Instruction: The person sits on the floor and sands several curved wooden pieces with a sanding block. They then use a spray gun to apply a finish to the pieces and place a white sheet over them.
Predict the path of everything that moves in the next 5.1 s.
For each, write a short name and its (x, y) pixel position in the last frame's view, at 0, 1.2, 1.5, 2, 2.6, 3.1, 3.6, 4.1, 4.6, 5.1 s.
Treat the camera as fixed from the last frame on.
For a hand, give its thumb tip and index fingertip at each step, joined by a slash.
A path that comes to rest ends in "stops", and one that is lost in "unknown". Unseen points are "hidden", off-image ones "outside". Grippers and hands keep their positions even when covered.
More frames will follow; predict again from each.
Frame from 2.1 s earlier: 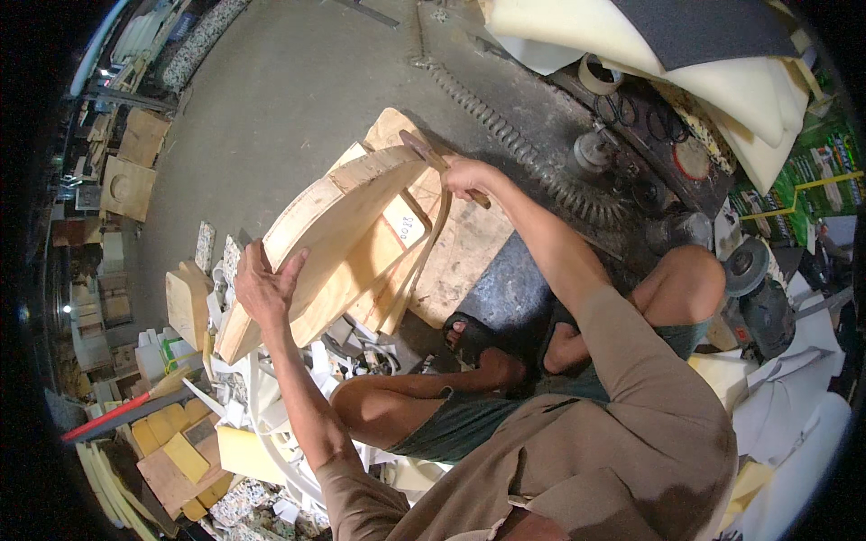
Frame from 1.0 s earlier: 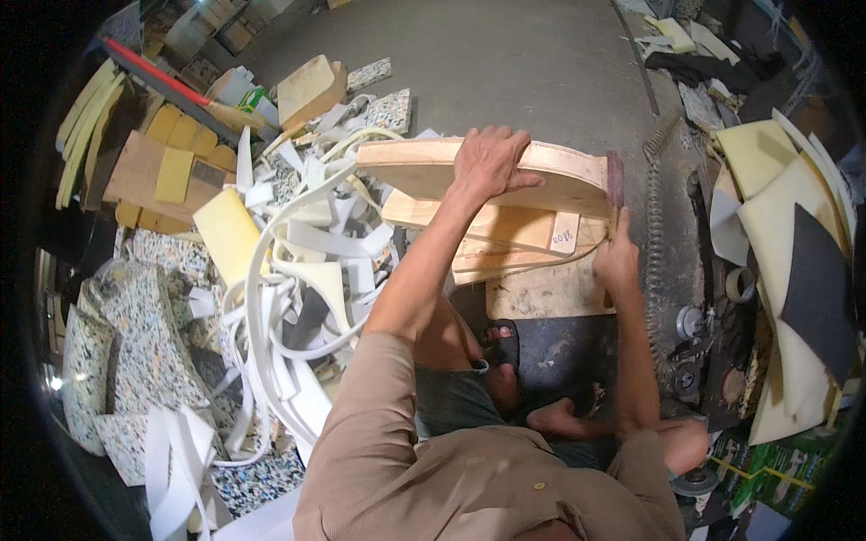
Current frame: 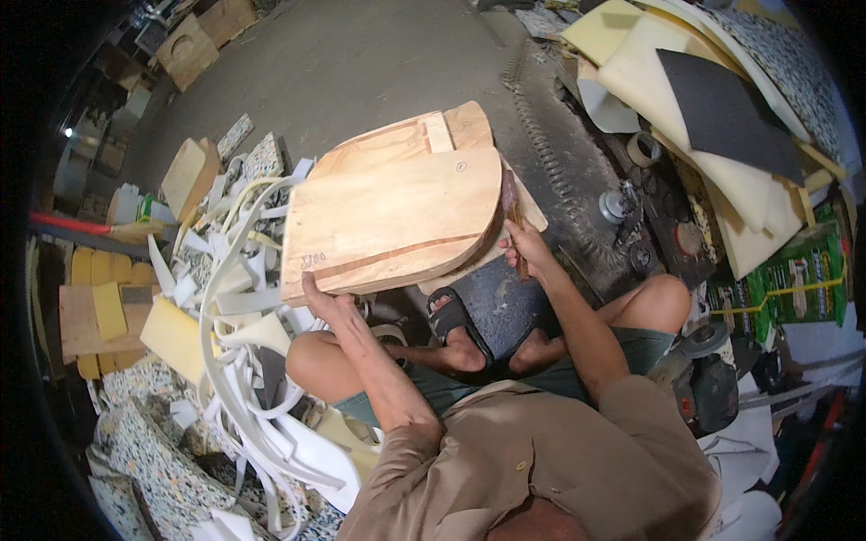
curved wooden panel with dark stripe: (392, 223) (458, 148) (463, 143) (489, 159) (486, 150) (476, 145) (449, 113) (435, 155) (445, 108) (422, 141)
sanding block with wooden handle: (514, 219) (535, 30) (473, 68) (473, 115) (536, 63) (450, 148) (424, 155) (410, 129) (350, 188) (529, 22)
left hand: (304, 269)/(306, 259) (434, 185)/(386, 164) (448, 186)/(398, 163) (477, 204)/(425, 170) (478, 204)/(426, 171) (447, 195)/(397, 168) (400, 198)/(351, 167) (398, 195)/(352, 165) (407, 195)/(357, 162) (358, 210)/(317, 183)
right hand: (507, 220)/(507, 221) (558, 101)/(518, 45) (562, 112)/(514, 56) (589, 136)/(524, 97) (611, 116)/(540, 50) (567, 194)/(510, 116) (513, 202)/(481, 121) (516, 188)/(466, 107) (474, 205)/(401, 141) (562, 66)/(555, 41)

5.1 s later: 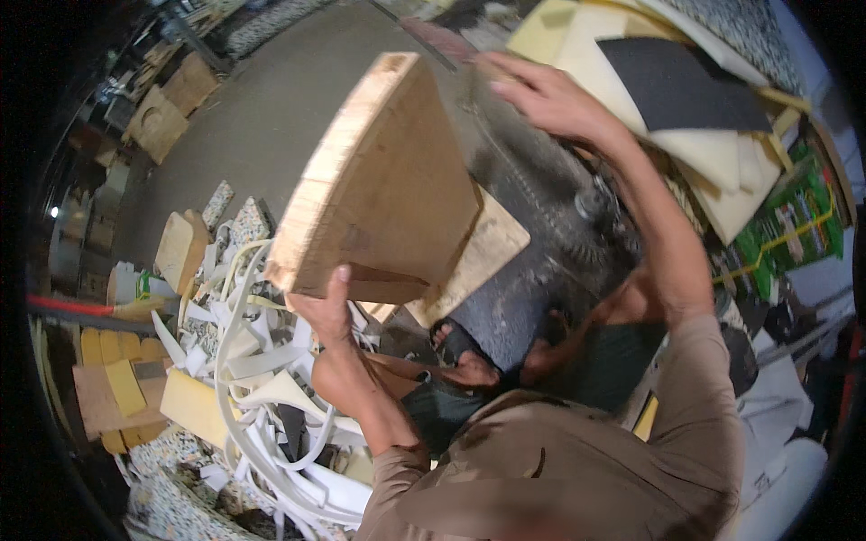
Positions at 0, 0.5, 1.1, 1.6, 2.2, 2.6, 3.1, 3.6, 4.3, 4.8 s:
curved wooden panel with dark stripe: (386, 189) (361, 219) (385, 255) (367, 245) stops
sanding block with wooden handle: (460, 51) (508, 228) (512, 244) (466, 205) (444, 213) (449, 190) (453, 192) (453, 203) (442, 249) (467, 241)
left hand: (340, 266)/(298, 246) (285, 301)/(268, 282) (273, 260)/(286, 254) (310, 245)/(285, 244) (385, 209)/(363, 201) stops
right hand: (500, 88)/(490, 63) (501, 228)/(505, 218) (499, 241)/(501, 250) (472, 233)/(482, 205) (455, 244)/(451, 216) (455, 220)/(455, 193) (459, 220)/(461, 196) (460, 240)/(462, 213) (436, 265)/(455, 236) (477, 235)/(465, 254)

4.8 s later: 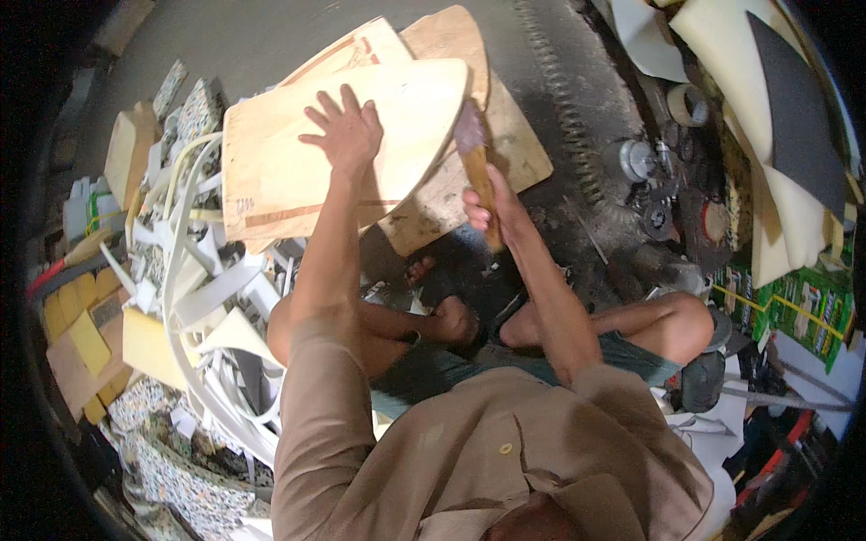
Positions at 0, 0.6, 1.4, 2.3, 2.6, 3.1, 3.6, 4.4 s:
curved wooden panel with dark stripe: (338, 149) (343, 148) (294, 102) (350, 203) (352, 200) (344, 204) (325, 188) (330, 120)
sanding block with wooden handle: (478, 169) (488, 95) (500, 12) (535, 159) (522, 197) (515, 211) (558, 266) (558, 266)
left hand: (367, 105)/(341, 90) (242, 139)/(235, 149) (183, 200)/(179, 206) (275, 288)/(300, 253) (276, 286)/(302, 255) (277, 284)/(300, 252) (234, 260)/(241, 241) (200, 52)/(192, 69)
right hand: (493, 163)/(471, 184) (476, 99)/(472, 108) (454, 57)/(479, 24) (517, 156)/(512, 157) (535, 206)/(556, 171) (527, 217)/(546, 181) (492, 196)/(487, 197) (512, 176)/(500, 190)

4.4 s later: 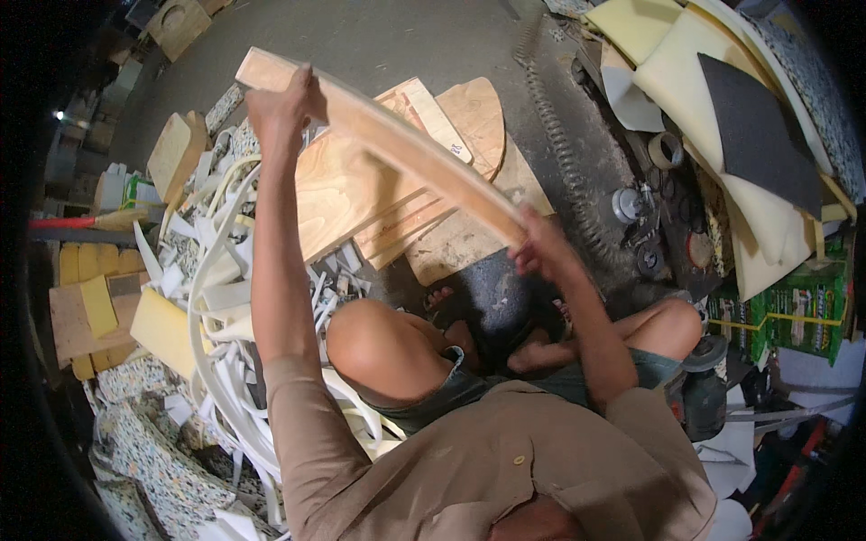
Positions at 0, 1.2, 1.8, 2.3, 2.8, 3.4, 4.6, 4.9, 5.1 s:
curved wooden panel with dark stripe: (392, 146) (373, 109) (462, 165) (458, 185) (464, 186) (459, 189) (440, 197) (447, 191) (439, 187)
sanding block with wooden handle: (556, 269) (556, 269) (556, 269) hidden hidden hidden (423, 111) (367, 139) (397, 114)
left hand: (307, 70)/(292, 82) (374, 232)/(381, 240) (401, 215)/(417, 219) (412, 214)/(422, 222) (405, 214)/(415, 218) (396, 215)/(406, 226) (388, 217)/(393, 237) stops
right hand: (521, 204)/(511, 221) (466, 129)/(494, 111) (595, 200)/(588, 204) (578, 221)/(563, 230) (593, 227)/(561, 234) (565, 274)/(577, 264) (424, 145)/(431, 148) (393, 155)/(395, 154) (410, 140)/(410, 133)

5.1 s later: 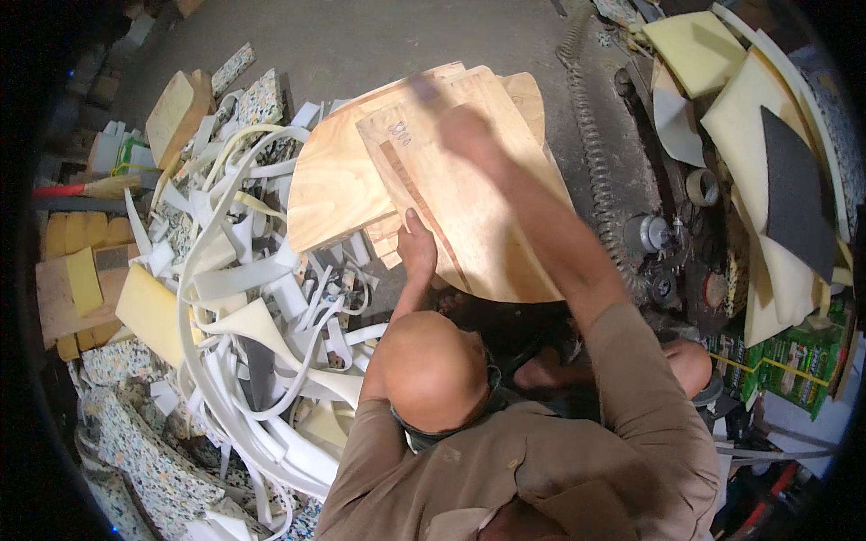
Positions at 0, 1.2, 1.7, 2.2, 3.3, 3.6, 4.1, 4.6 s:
curved wooden panel with dark stripe: (467, 187) (482, 177) (512, 164) (496, 177) (524, 212) (513, 199) (519, 180) (454, 217)
sanding block with wooden handle: (437, 103) hidden (609, 299) stops
curved wooden panel with raised end strip: (336, 176) (336, 176) (336, 176) (336, 176) (385, 166) (395, 155) (485, 119) (485, 119)
left hand: (410, 211)/(412, 227) (433, 166)/(424, 180) (421, 116)/(423, 125) (330, 218)/(328, 227) (321, 206)/(318, 225) (337, 194)/(327, 210) (452, 330)/(454, 221) (353, 289)/(394, 251)
right hand: (443, 131)/(443, 123) (595, 253)/(574, 255) (638, 220)/(620, 222) (609, 228)/(596, 244) (610, 283)/(593, 295) (575, 287)/(566, 294) (535, 268)/(563, 239) (392, 226)/(392, 213)

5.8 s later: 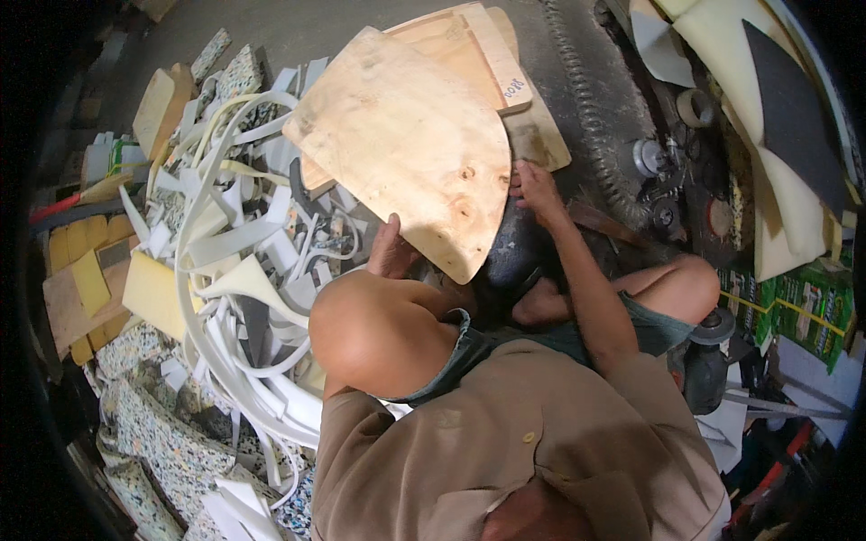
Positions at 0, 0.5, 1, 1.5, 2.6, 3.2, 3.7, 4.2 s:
curved wooden panel with dark stripe: (406, 151) (403, 152) (401, 146) (381, 53) (392, 48) (387, 60) (378, 67) (379, 58)
metal spray gun: (652, 157) (652, 157) (652, 157) (652, 157) (656, 162) (641, 175) (578, 175) (312, 192)
left hand: (394, 215)/(412, 207) (372, 207)/(398, 198) (379, 186)/(394, 196) (335, 74)/(299, 85) (336, 63)/(304, 26) (302, 95)/(259, 74) (232, 198)/(249, 171) (256, 156)/(268, 124)
right hand: (515, 163)/(510, 167) (503, 169)/(513, 145) (494, 168)/(511, 157) (468, 179)/(470, 173) (650, 178)/(665, 191) (651, 171)/(654, 183) (606, 179)/(607, 176) (372, 191)/(355, 143)

